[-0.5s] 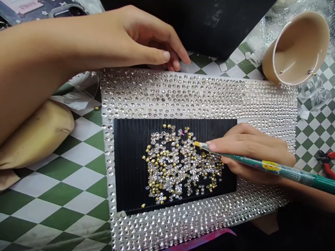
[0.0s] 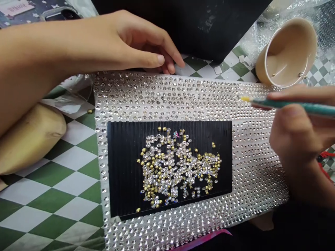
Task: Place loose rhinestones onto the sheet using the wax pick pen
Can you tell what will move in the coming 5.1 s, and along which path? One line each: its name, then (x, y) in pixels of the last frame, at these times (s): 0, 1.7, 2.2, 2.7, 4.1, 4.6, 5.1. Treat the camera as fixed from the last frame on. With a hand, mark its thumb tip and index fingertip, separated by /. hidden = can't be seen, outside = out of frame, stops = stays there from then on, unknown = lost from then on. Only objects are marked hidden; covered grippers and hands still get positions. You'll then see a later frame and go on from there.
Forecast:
green wax pick pen with yellow tip: (293, 106) (281, 175) (276, 176) (293, 106) hidden (280, 178) outside
right hand: (283, 99)/(281, 90) (237, 166)/(228, 168) (234, 166)/(229, 169) (292, 100)/(281, 93) unknown

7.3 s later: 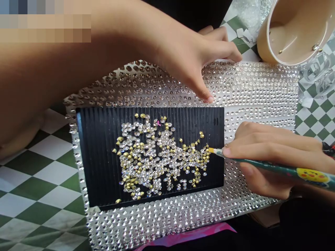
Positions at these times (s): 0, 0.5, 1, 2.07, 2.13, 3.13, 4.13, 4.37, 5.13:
green wax pick pen with yellow tip: (283, 169) (282, 168) (309, 97) (287, 170) (285, 175) (304, 89) hidden hidden (288, 141)
left hand: (222, 107)/(237, 59) (220, 104)/(239, 58) (222, 105)/(239, 59) (220, 107)/(238, 59) (220, 107)/(237, 59) (219, 105)/(239, 58) (211, 104)/(237, 61) (213, 105)/(236, 63) (214, 104)/(240, 60)
right hand: (235, 156)/(222, 160) (234, 155)/(222, 156) (281, 93)/(258, 90) unknown

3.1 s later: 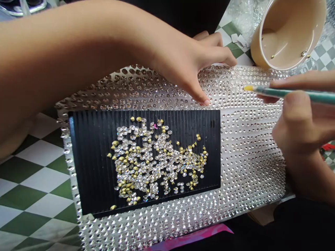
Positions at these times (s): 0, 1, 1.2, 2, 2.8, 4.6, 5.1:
green wax pick pen with yellow tip: (294, 94) hidden hidden (280, 144) (289, 92) hidden hidden
left hand: (215, 108)/(234, 63) (207, 107)/(232, 65) (209, 108)/(231, 67) (211, 107)/(234, 64) (217, 108)/(233, 63) (201, 106)/(233, 67) (201, 107)/(232, 67)

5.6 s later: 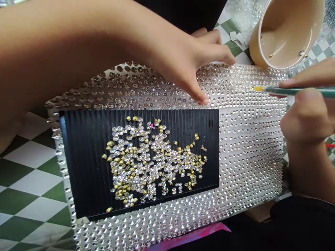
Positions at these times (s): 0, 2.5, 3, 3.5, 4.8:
green wax pick pen with yellow tip: hidden hidden hidden (306, 105) (301, 95)

